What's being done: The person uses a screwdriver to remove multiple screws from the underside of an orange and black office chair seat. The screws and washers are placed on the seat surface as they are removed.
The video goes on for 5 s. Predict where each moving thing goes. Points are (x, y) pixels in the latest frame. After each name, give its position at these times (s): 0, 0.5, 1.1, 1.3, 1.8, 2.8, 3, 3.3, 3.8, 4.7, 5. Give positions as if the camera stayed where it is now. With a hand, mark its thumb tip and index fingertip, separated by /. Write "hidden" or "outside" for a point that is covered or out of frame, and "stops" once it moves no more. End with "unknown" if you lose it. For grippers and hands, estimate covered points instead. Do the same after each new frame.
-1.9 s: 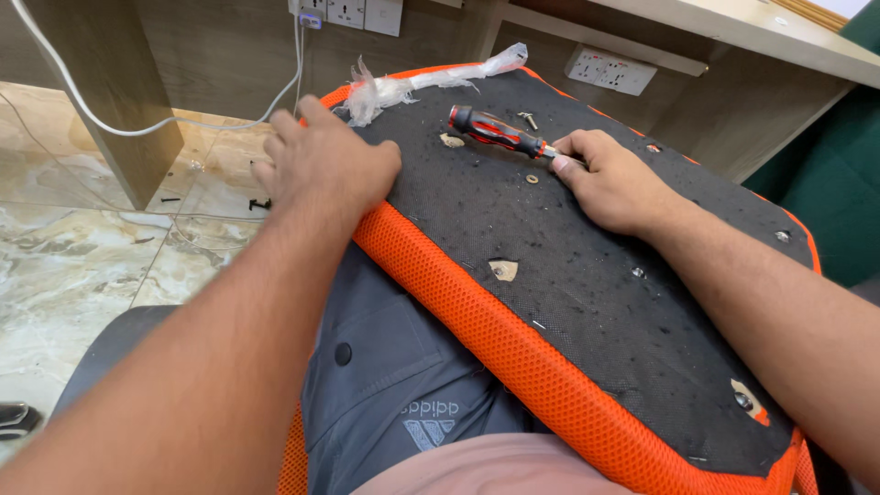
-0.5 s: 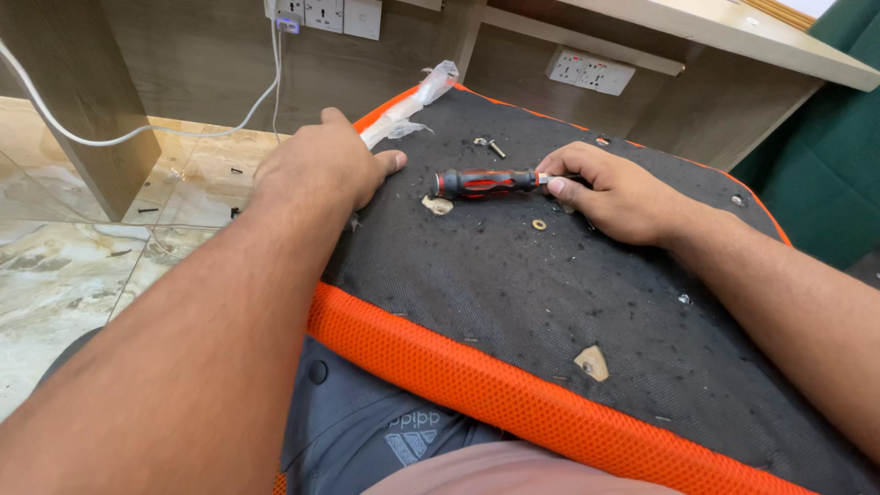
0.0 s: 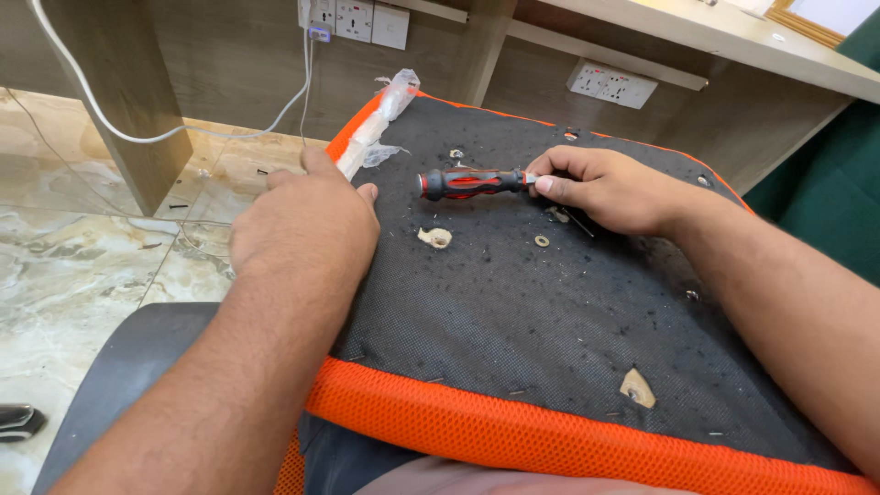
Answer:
orange and black chair seat: (550, 282) (536, 276) stops
red and black screwdriver: (492, 182) (551, 177) (532, 183) (531, 177) (582, 107) (625, 73) (594, 46) (555, 15) (491, 60) (522, 45) (499, 44)
long black screw: (579, 223) (579, 223) (579, 223) (579, 223) (536, 214) (449, 195) (455, 203) (445, 202) (432, 197) (424, 202) (431, 197)
left hand: (364, 195)/(304, 177) (515, 216)/(469, 164) (578, 255)/(548, 225) (571, 243)/(541, 200) (568, 219)/(537, 191) (456, 209)/(462, 199) (459, 219)/(465, 202) (455, 217)/(454, 211) (435, 219)/(441, 187) (429, 216)/(420, 194) (435, 218)/(419, 201)
right hand: (543, 188)/(535, 191) (602, 194)/(583, 202) (579, 213)/(572, 221) (572, 203)/(568, 203) (604, 157)/(590, 164) (615, 136)/(603, 148) (583, 109)/(574, 118) (534, 71)/(524, 78) (491, 127)/(477, 134) (472, 120)/(461, 121) (459, 125)/(449, 126)

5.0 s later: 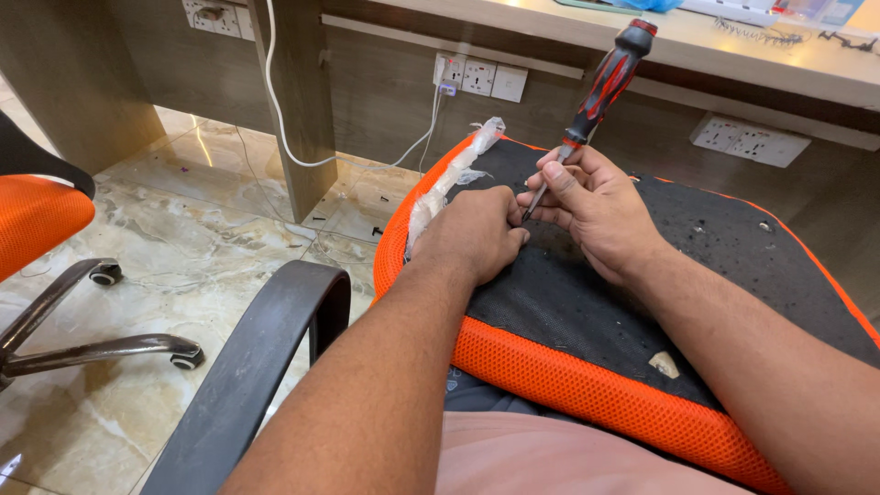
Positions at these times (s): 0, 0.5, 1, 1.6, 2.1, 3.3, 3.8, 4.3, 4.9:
red and black screwdriver: (595, 103) (585, 112) (578, 115) (585, 114) (588, 113) (565, 124) (555, 119) (549, 122) (546, 122)
long black screw: (523, 221) (525, 230) (526, 234) (525, 230) (524, 230) (520, 234) stops
left hand: (524, 241)/(511, 226) (526, 243)/(511, 227) (526, 247)/(514, 236) (528, 239)/(514, 221) (526, 241)/(516, 218) (522, 241)/(505, 230) (514, 241)/(502, 228) (505, 237)/(494, 225) (505, 238)/(498, 225)
right hand: (553, 166)/(545, 167) (548, 178)/(541, 177) (540, 184)/(541, 184) (536, 181)/(549, 185) (536, 182)/(550, 184) (531, 192)/(521, 191) stops

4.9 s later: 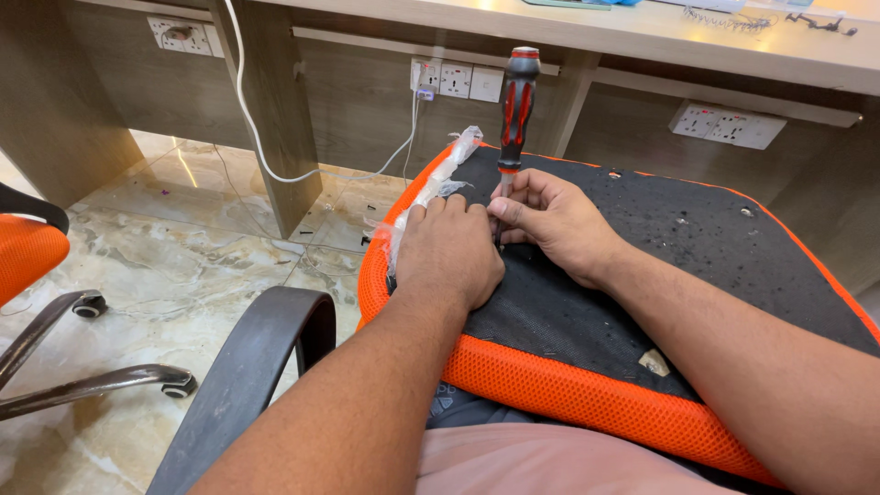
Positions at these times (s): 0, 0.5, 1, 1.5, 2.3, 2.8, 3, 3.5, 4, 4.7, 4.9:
red and black screwdriver: (514, 127) (530, 127) (523, 124) (518, 125) (533, 130) (522, 126) (510, 125) (522, 125) stops
left hand: (482, 244)/(475, 231) (478, 240)/(462, 222) (473, 240)/(458, 223) (479, 239)/(460, 224) (479, 241)/(460, 224) (480, 240)/(462, 228) stops
right hand: (499, 202)/(495, 200) (505, 198)/(505, 195) (503, 196)/(503, 194) (503, 193)/(496, 193) (515, 191)/(495, 196) (512, 190)/(493, 195) (498, 195)/(498, 201) (504, 196)/(498, 194) stops

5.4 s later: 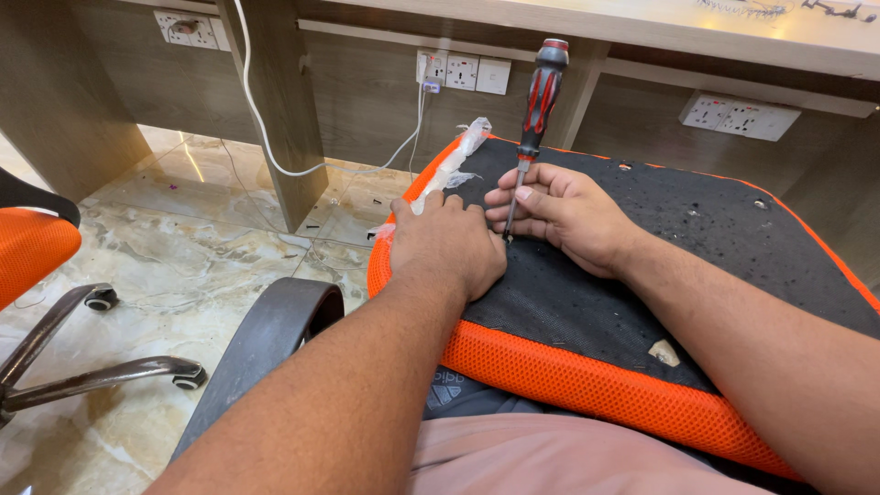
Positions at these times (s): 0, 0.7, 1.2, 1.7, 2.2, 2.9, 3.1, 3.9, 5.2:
red and black screwdriver: (538, 118) (539, 117) (534, 118) (527, 117) (525, 116) (532, 116) (526, 117) (539, 118) (556, 120)

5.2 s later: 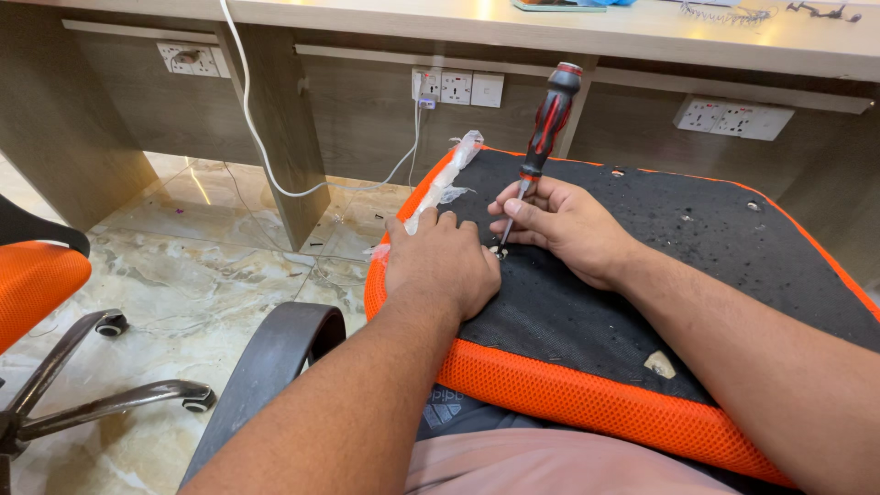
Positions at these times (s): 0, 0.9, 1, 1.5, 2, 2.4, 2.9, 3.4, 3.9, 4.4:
red and black screwdriver: (546, 136) (525, 134) (529, 135) (522, 135) (536, 136) (538, 136) (541, 136) (538, 138) (542, 137) (534, 136)
left hand: (479, 249)/(462, 238) (483, 250)/(463, 237) (482, 249)/(462, 240) (480, 249)/(464, 238) (478, 249)/(462, 238) (488, 252)/(481, 244) (490, 260)/(487, 247) stops

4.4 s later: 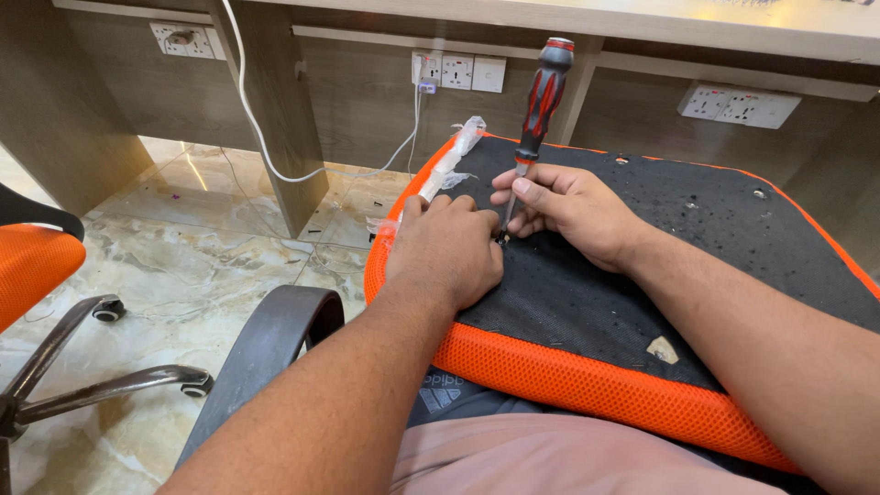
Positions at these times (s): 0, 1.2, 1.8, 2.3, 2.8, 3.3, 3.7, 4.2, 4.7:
right hand: (522, 183)/(503, 188) (512, 186)/(506, 194) (515, 188)/(497, 194) (514, 187)/(498, 195) (511, 187)/(509, 198) (509, 192)/(513, 201) stops

